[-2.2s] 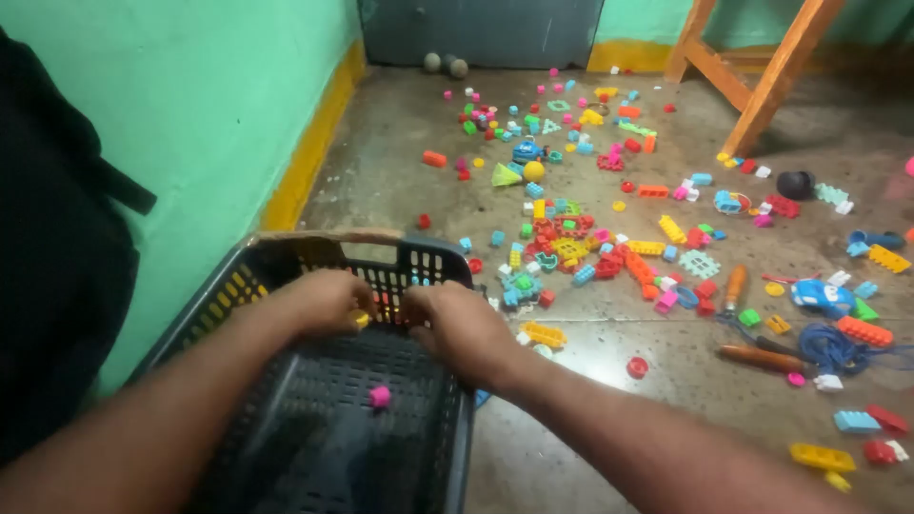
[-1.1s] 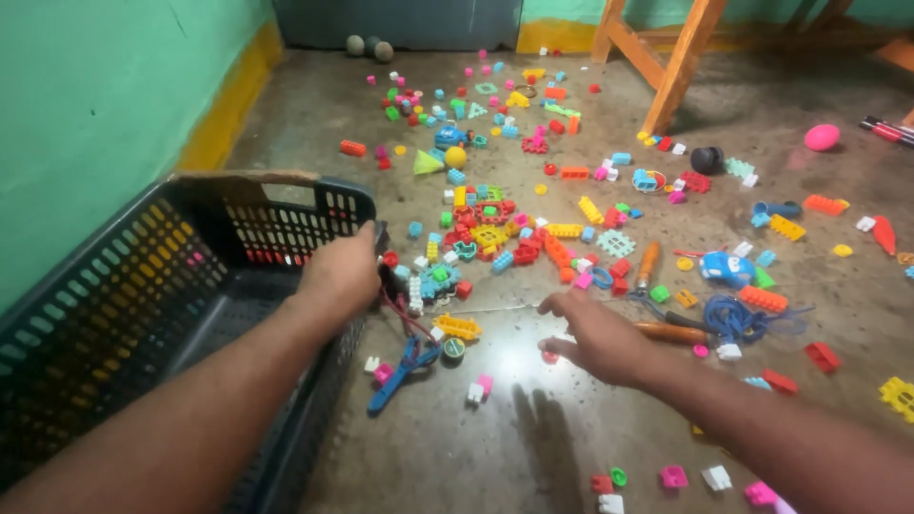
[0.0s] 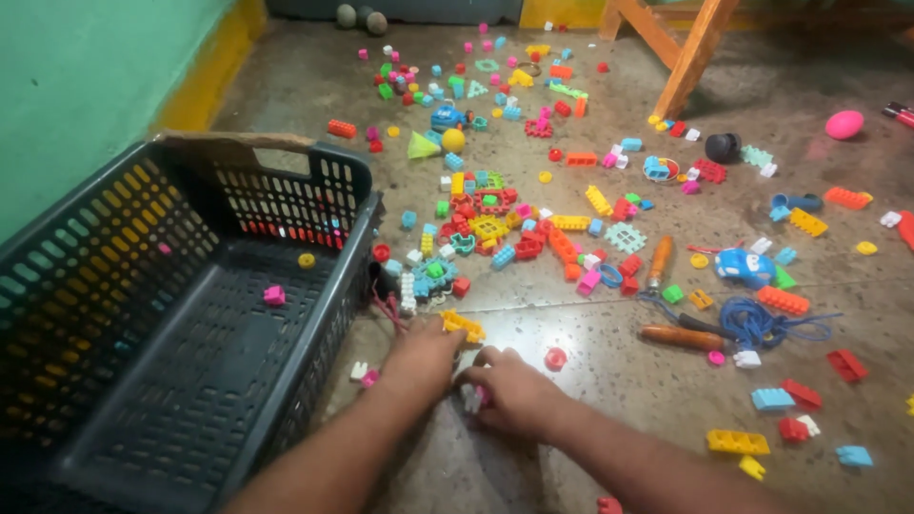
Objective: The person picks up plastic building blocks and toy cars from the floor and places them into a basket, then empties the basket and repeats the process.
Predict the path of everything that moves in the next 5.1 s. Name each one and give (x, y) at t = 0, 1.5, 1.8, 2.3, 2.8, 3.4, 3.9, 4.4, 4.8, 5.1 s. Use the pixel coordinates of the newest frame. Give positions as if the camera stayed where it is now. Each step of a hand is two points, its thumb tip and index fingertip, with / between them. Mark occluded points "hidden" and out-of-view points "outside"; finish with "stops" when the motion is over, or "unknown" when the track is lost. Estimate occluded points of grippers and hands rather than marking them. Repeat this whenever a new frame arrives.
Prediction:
blue slingshot with red bands: (366, 399) (366, 399) (366, 399) (366, 399) (403, 330) (457, 231) (169, 154) (144, 246) (206, 343) (206, 343)
long yellow block: (461, 326) (461, 326) (461, 326) (481, 341) (494, 352) (520, 293) (382, 258) (286, 322) (219, 367) (219, 367)
pink and white block: (474, 395) (256, 336) (266, 382) stops
round green and black toy: hidden (233, 312) (241, 328) (253, 354) stops
small white block: (421, 360) (421, 360) (421, 360) (458, 343) (478, 333) (509, 248) (356, 196) (251, 284) (172, 450) (172, 450)
left hand: (448, 360)/(453, 344) (232, 332)/(239, 302) (406, 255)/(394, 235) (430, 381)/(444, 362) (435, 327)/(441, 330) (465, 187)/(479, 156) (226, 91)/(230, 59) (161, 265)/(168, 245) (232, 246)/(224, 214) (372, 230)/(370, 200)
right hand: (484, 416)/(460, 386) (258, 346)/(247, 300) (427, 291)/(434, 265) (458, 356)/(431, 324) (477, 345)/(475, 332) (467, 280)/(451, 223) (303, 219)/(296, 205) (192, 304)/(205, 281) (329, 255)/(319, 244) (521, 264)/(516, 247)

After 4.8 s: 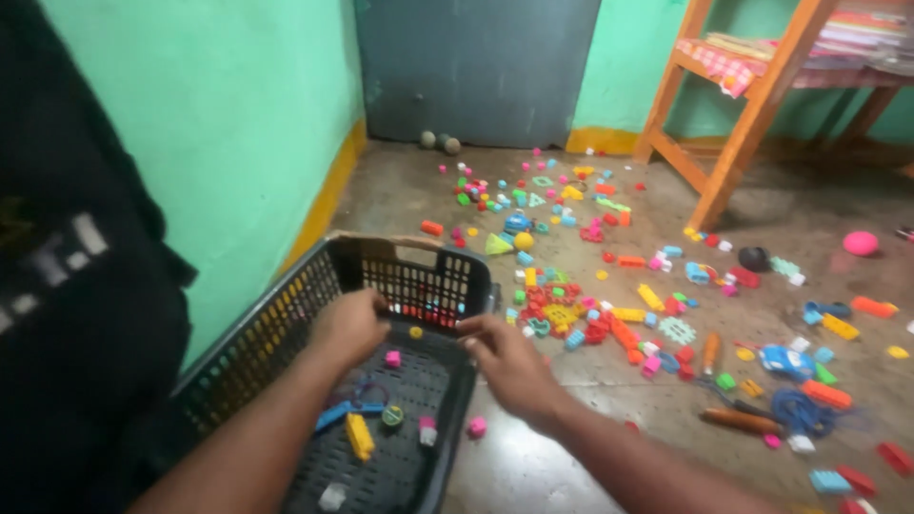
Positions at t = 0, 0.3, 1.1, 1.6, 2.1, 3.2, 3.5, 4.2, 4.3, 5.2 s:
long yellow block: outside outside outside outside (839, 467) (687, 398) (599, 349) (397, 357) (397, 383) (396, 435)
light blue block: (831, 481) (831, 481) (831, 481) (831, 481) (814, 455) (664, 387) (579, 317) (433, 317) (427, 328) (438, 376)
bunch of small red, white and pink blocks: hidden hidden hidden hidden (789, 481) (713, 484) stops
left hand: (383, 331)/(377, 307) (497, 327)/(493, 306) outside (671, 510)/(674, 509) (652, 461)/(648, 461) (599, 392)/(597, 391) (552, 323)/(554, 328) (404, 336)/(405, 350) (394, 341)/(395, 351) (431, 342)/(429, 341)
right hand: (471, 344)/(458, 335) (601, 359)/(594, 346) outside/(799, 495) outside/(751, 509) (794, 468)/(842, 444) (663, 402)/(662, 376) (583, 337)/(580, 306) (425, 323)/(438, 304) (422, 338)/(433, 313) (556, 334)/(558, 301)

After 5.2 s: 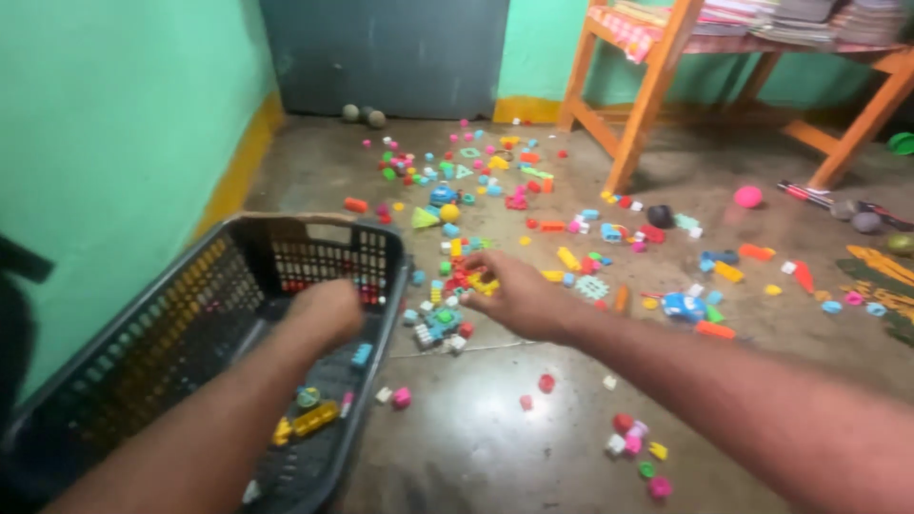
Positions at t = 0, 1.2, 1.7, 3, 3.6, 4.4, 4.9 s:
bunch of small red, white and pink blocks: (627, 435) (599, 418) (562, 419) (360, 310) (319, 351) stops
left hand: (345, 319)/(346, 318) (547, 415)/(553, 381) (543, 399)/(541, 385) (280, 352)/(279, 336) (296, 334)/(301, 306) (557, 390)/(568, 369) (595, 419)/(592, 410)
right hand: (463, 299)/(466, 265) (601, 445)/(600, 400) (571, 427)/(560, 406) (354, 308)/(352, 277) (351, 316)/(347, 282) (600, 376)/(596, 352) (610, 395)/(602, 383)

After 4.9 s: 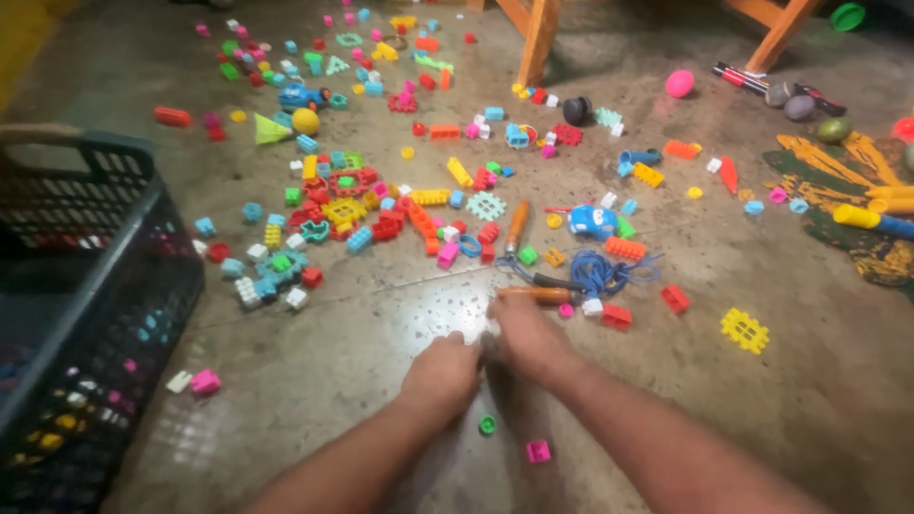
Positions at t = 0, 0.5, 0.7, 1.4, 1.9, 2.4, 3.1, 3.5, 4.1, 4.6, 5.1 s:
blue jump rope with wooden handles: (574, 274) (562, 289) (562, 299) (470, 189) outside outside outside outside stops
small green ring piece: (487, 424) (489, 423) (494, 451) stops
pink square block: (538, 451) (538, 451) (538, 451) (538, 451) (538, 451) (538, 451) (538, 451) (538, 451) (538, 451) (496, 380) (463, 325)
red rectangular block: (617, 316) (617, 316) (617, 316) (617, 316) (617, 316) (617, 316) (617, 316) (617, 316) (617, 316) (617, 316) (631, 330)
left hand: (476, 374)/(476, 362) (472, 398)/(477, 394) (454, 375)/(455, 377) (367, 249)/(358, 235) outside outside (124, 241)/(122, 209) (440, 354)/(451, 318) (482, 443)/(489, 443) (545, 448)/(545, 449) (465, 353)/(468, 329)
right hand: (499, 339)/(490, 325) (531, 330)/(518, 309) (519, 337)/(506, 317) (465, 213)/(468, 184) outside outside (248, 260)/(242, 225) (523, 291)/(524, 258) (562, 362)/(551, 337) (540, 338)/(531, 327) (608, 331)/(616, 332)

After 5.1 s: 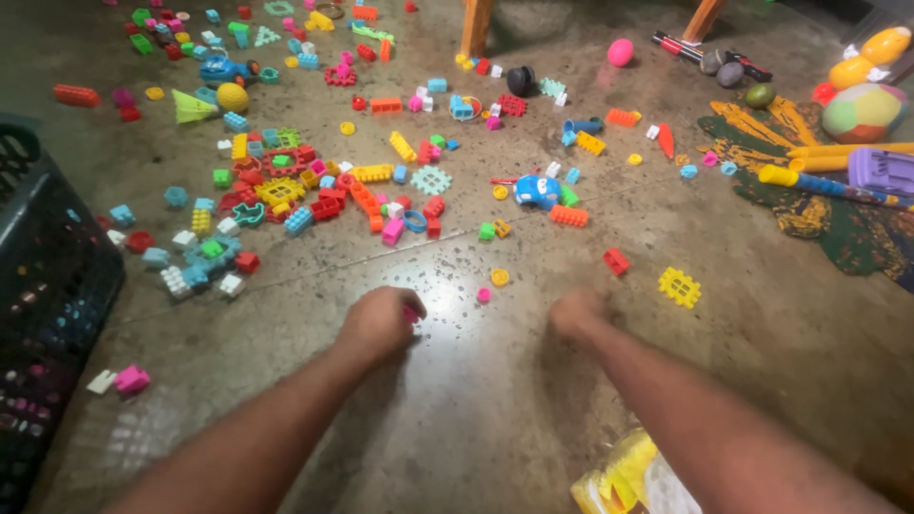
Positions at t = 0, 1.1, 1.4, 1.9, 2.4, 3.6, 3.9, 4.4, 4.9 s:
pink square block: (410, 313) (222, 242) outside outside outside stops
small pink round piece: (483, 296) (371, 266) outside hidden hidden hidden hidden hidden hidden
bunch of light blue and red pieces: (221, 261) hidden hidden hidden hidden (217, 275) (227, 272) (187, 250) (127, 217)
bunch of small pink, white and red blocks: (398, 226) (398, 226) (398, 226) (398, 226) (398, 226) (393, 238) (400, 239) (356, 269) (350, 260)
small orange block: hidden hidden hidden hidden hidden hidden (380, 240) (336, 278) (319, 278)
left hand: (416, 340)/(419, 316) (240, 264)/(256, 238) outside outside outside (248, 355)/(233, 268) (251, 357)/(251, 268) (259, 306)/(274, 297) (253, 310)/(257, 307)
right hand: (558, 306)/(567, 305) (373, 276)/(367, 270) (20, 226)/(17, 200) outside outside (402, 267)/(405, 215) (389, 263)/(396, 214) (361, 282)/(346, 264) (348, 274)/(338, 253)

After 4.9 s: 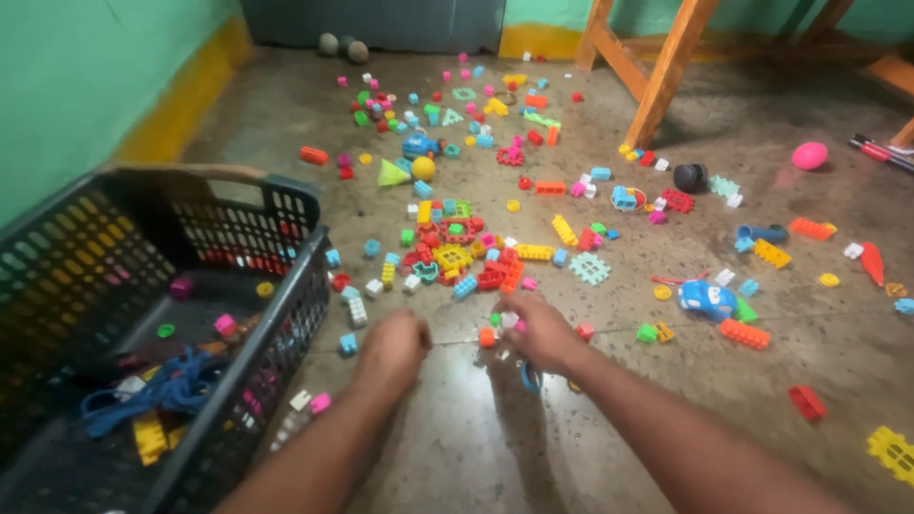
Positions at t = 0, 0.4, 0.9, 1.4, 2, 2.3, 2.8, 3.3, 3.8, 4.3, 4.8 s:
bunch of light blue and red pieces: (368, 258) (345, 225) (146, 254) (126, 279) (124, 290) (116, 275) (110, 377) stops
bunch of small pink, white and red blocks: (508, 321) (413, 242) (205, 241) (188, 265) (164, 375) (164, 375) (164, 375) hidden hidden hidden hidden
small green block: (383, 327) (383, 327) (383, 327) (383, 327) (383, 327) (383, 327) (383, 327) (383, 327) (383, 327) (389, 337) (394, 347)
small orange block: (487, 337) (487, 337) (487, 337) (487, 337) (487, 337) (487, 337) (487, 337) (487, 337) (487, 337) (460, 351) hidden
left hand: (419, 348)/(422, 346) (373, 240)/(373, 218) (169, 254)/(189, 219) (144, 271)/(168, 254) (139, 282)/(166, 271) (134, 270)/(159, 261) (135, 233)/(133, 218) (317, 245)/(316, 219) (398, 374)/(391, 313) (390, 355)/(403, 353) (405, 361)/(401, 338)
right hand: (503, 333)/(497, 312) (411, 249)/(406, 236) (215, 250)/(194, 223) (202, 246)/(206, 245) (220, 276)/(222, 260) (218, 290)/(214, 266) (217, 258)/(223, 214) (428, 264)/(428, 229) (492, 310)/(491, 281) (466, 358)/(461, 352) (406, 373)/(396, 359)

